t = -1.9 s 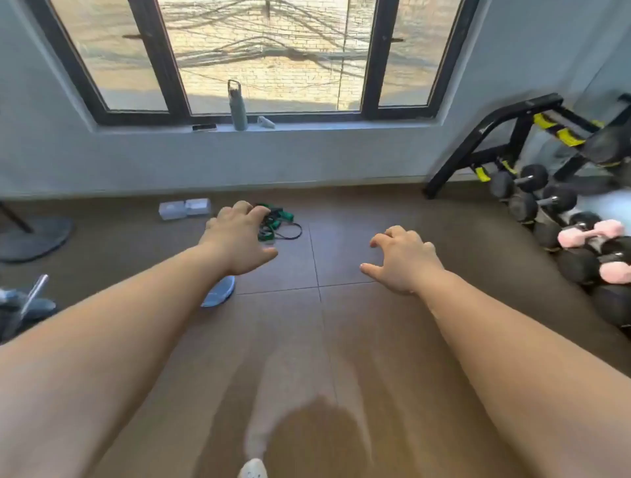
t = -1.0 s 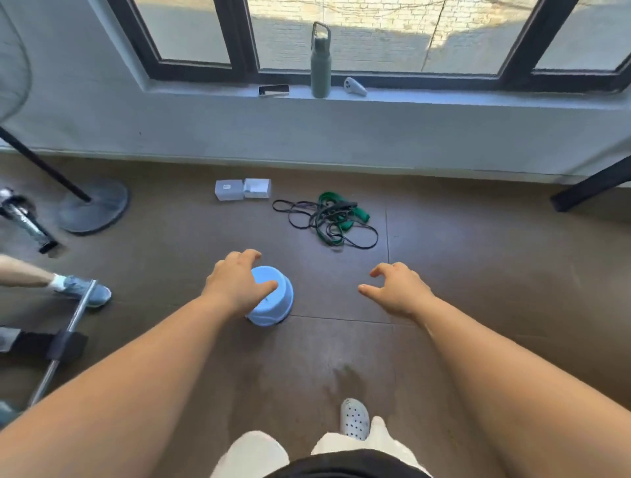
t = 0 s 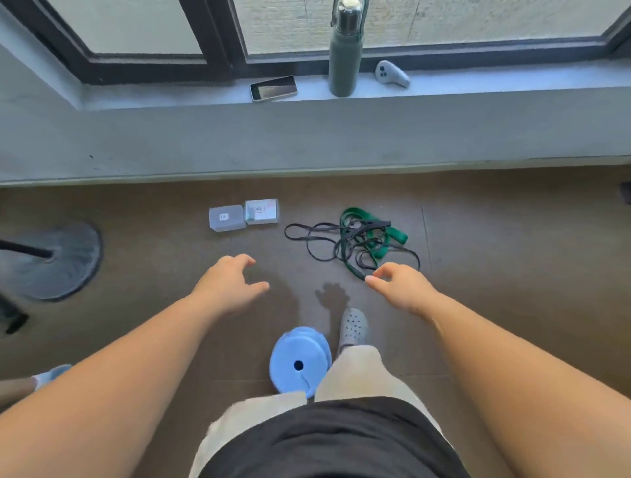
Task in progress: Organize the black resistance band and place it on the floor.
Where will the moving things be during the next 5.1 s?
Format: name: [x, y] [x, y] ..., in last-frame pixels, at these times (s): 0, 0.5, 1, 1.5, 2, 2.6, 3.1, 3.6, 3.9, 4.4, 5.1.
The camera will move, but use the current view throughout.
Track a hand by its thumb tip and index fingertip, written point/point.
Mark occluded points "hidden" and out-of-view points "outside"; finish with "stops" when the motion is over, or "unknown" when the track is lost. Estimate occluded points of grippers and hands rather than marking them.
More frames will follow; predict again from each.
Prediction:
black resistance band: [350, 242] [350, 242] [350, 242] [350, 242] [350, 242] [352, 245] [348, 246] [337, 212] [326, 212] [316, 239] [322, 240]
left hand: [267, 282]/[253, 261] [270, 170]/[262, 159] [290, 173]/[287, 168] [319, 221]/[316, 215] [315, 233]/[316, 222] [323, 243]/[325, 229] [329, 244]/[331, 228] [334, 219]/[333, 197] [324, 211]/[321, 199] [304, 236]/[306, 234] [324, 241]/[324, 215]
right hand: [366, 278]/[374, 280] [354, 187]/[360, 196] [353, 195]/[361, 203] [342, 226]/[349, 227] [337, 233]/[342, 227] [343, 245]/[353, 229] [352, 241]/[349, 239] [333, 210]/[333, 205] [328, 204]/[328, 204] [335, 238]/[335, 222] [329, 221]/[328, 222]

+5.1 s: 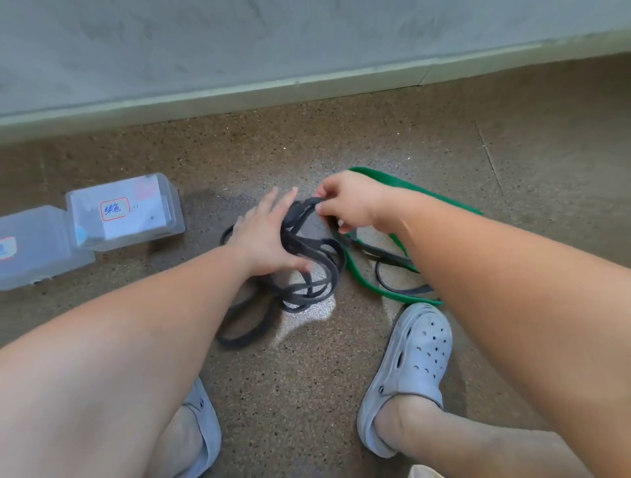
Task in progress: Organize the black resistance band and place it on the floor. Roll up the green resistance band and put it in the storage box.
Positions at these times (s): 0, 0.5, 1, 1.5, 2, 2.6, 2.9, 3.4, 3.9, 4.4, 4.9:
black resistance band: [304, 256] [264, 260] [249, 273] [264, 270] [274, 271] [252, 238] [221, 121] [230, 129] [236, 161] stops
green resistance band: [404, 232] [404, 232] [404, 232] [404, 232] [404, 232] [404, 232] [404, 232] [404, 232] [404, 232] [377, 224] [339, 283]
left hand: [315, 268]/[297, 193] [254, 195]/[245, 204] [233, 206]/[228, 216] [215, 279]/[220, 235] [282, 306]/[257, 249] [242, 235]/[247, 217] [206, 132]/[211, 109] [225, 148]/[214, 115] [270, 211]/[262, 189] [282, 225]/[282, 243] [254, 312]/[262, 298]
right hand: [319, 209]/[316, 211] [384, 224]/[379, 223] [209, 34]/[203, 33] [304, 279]/[317, 230] [286, 326]/[299, 242] [267, 254]/[267, 224] [257, 140]/[246, 114] [257, 137]/[258, 88] [309, 247]/[324, 205] [301, 268]/[285, 252] [365, 266]/[367, 218]

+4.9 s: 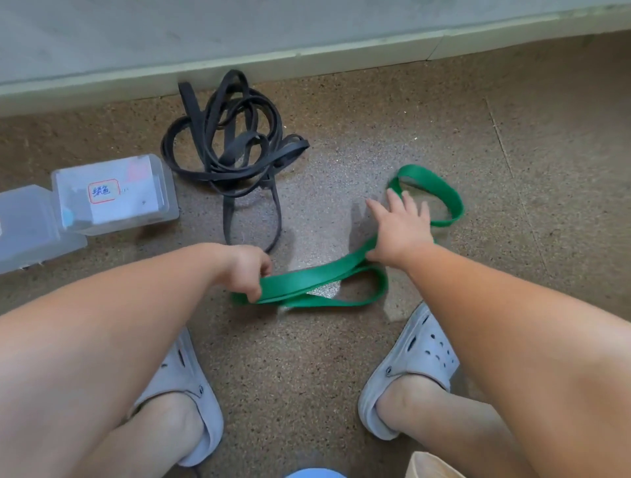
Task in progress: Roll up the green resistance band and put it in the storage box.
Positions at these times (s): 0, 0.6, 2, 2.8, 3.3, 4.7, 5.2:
green resistance band: [345, 268] [325, 261] [356, 342] [257, 291] [342, 333] [404, 358] [386, 456]
left hand: [254, 299]/[263, 284] [287, 228]/[272, 228] [327, 355]/[346, 292] [289, 155]/[295, 96] [328, 194]/[364, 180] [317, 148]/[344, 82] [297, 161]/[328, 115]
right hand: [369, 250]/[373, 200] [351, 235]/[336, 224] [373, 153]/[403, 76] [282, 261]/[291, 189] [374, 174]/[350, 127] [378, 198]/[422, 208] [349, 269]/[424, 256]

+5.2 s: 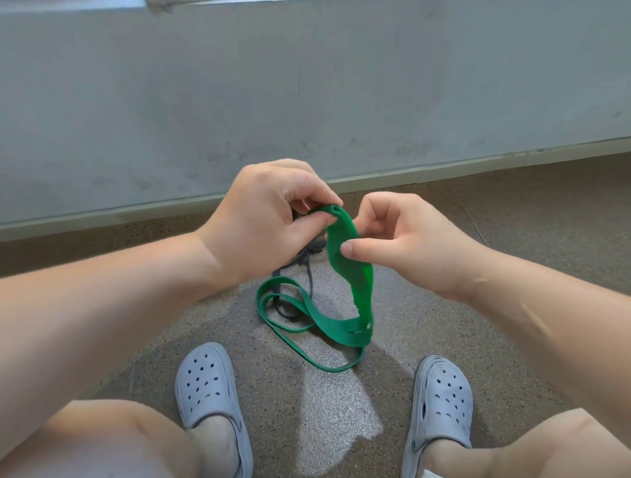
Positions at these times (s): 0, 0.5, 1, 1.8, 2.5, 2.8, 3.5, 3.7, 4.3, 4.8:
green resistance band: [350, 281] [356, 287] [345, 269] [367, 284] [367, 278] [367, 279] [362, 284] [360, 278] [368, 276] [362, 272]
left hand: [328, 213]/[335, 203] [338, 218]/[339, 210] [322, 192]/[307, 197] [344, 238]/[331, 219] [330, 226]/[340, 213] [342, 224]/[338, 210] [339, 223]/[320, 225] [342, 213]/[314, 220] [350, 218]/[349, 220] [340, 202]/[336, 205]
right hand: [344, 249]/[364, 240] [350, 240]/[356, 229] [342, 222]/[348, 220] [350, 235]/[361, 235] [355, 230]/[358, 231] [355, 229]/[359, 231] [354, 234]/[361, 232] [355, 221]/[361, 222] [360, 216]/[361, 211] [353, 216]/[361, 217]

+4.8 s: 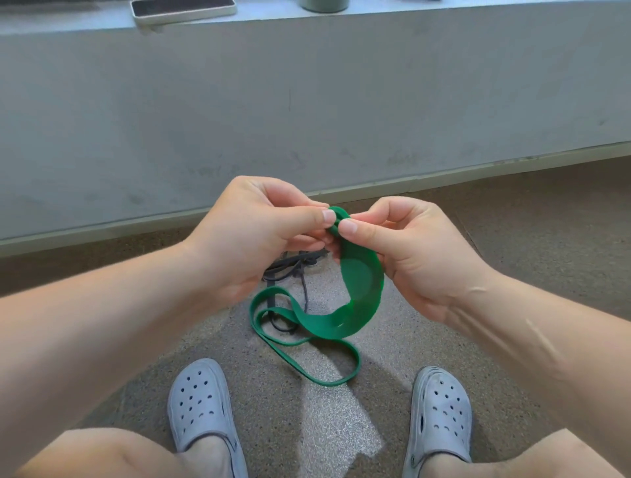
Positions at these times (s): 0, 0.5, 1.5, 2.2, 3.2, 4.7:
green resistance band: [353, 291] [354, 289] [333, 276] [347, 290] [338, 280] [343, 279]
left hand: [330, 220]/[326, 223] [328, 226]/[309, 220] [334, 202]/[326, 187] [341, 241]/[349, 202] [333, 215]/[320, 198] [338, 216]/[340, 192]
right hand: [342, 234]/[351, 234] [341, 230]/[350, 219] [344, 217]/[356, 217] [345, 222]/[345, 221] [338, 227]/[344, 210] [349, 223]/[340, 190]

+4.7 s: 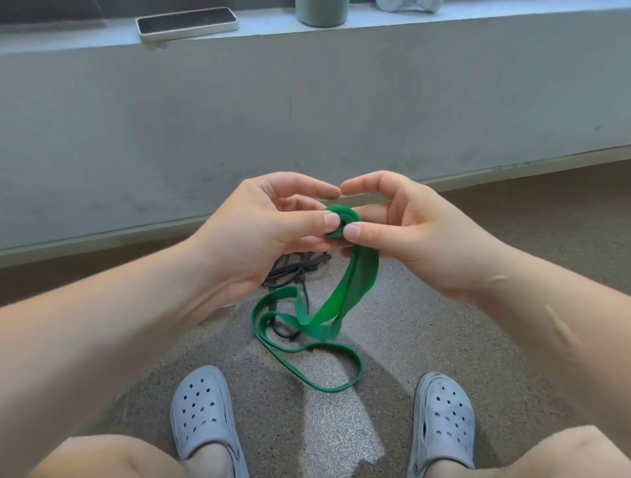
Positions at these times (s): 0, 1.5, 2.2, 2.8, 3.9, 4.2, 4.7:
green resistance band: [342, 286] [327, 297] [328, 297] [335, 305] [333, 296] [330, 277] [352, 260]
left hand: [336, 226]/[339, 202] [325, 246]/[319, 230] [327, 228]/[329, 215] [334, 267]/[323, 239] [324, 248]/[331, 226] [316, 206]/[313, 185] [270, 202]/[270, 189]
right hand: [348, 231]/[339, 200] [332, 259]/[344, 244] [340, 237]/[347, 236] [341, 267]/[339, 242] [334, 256]/[326, 227] [320, 285]/[330, 222] [423, 231]/[415, 227]

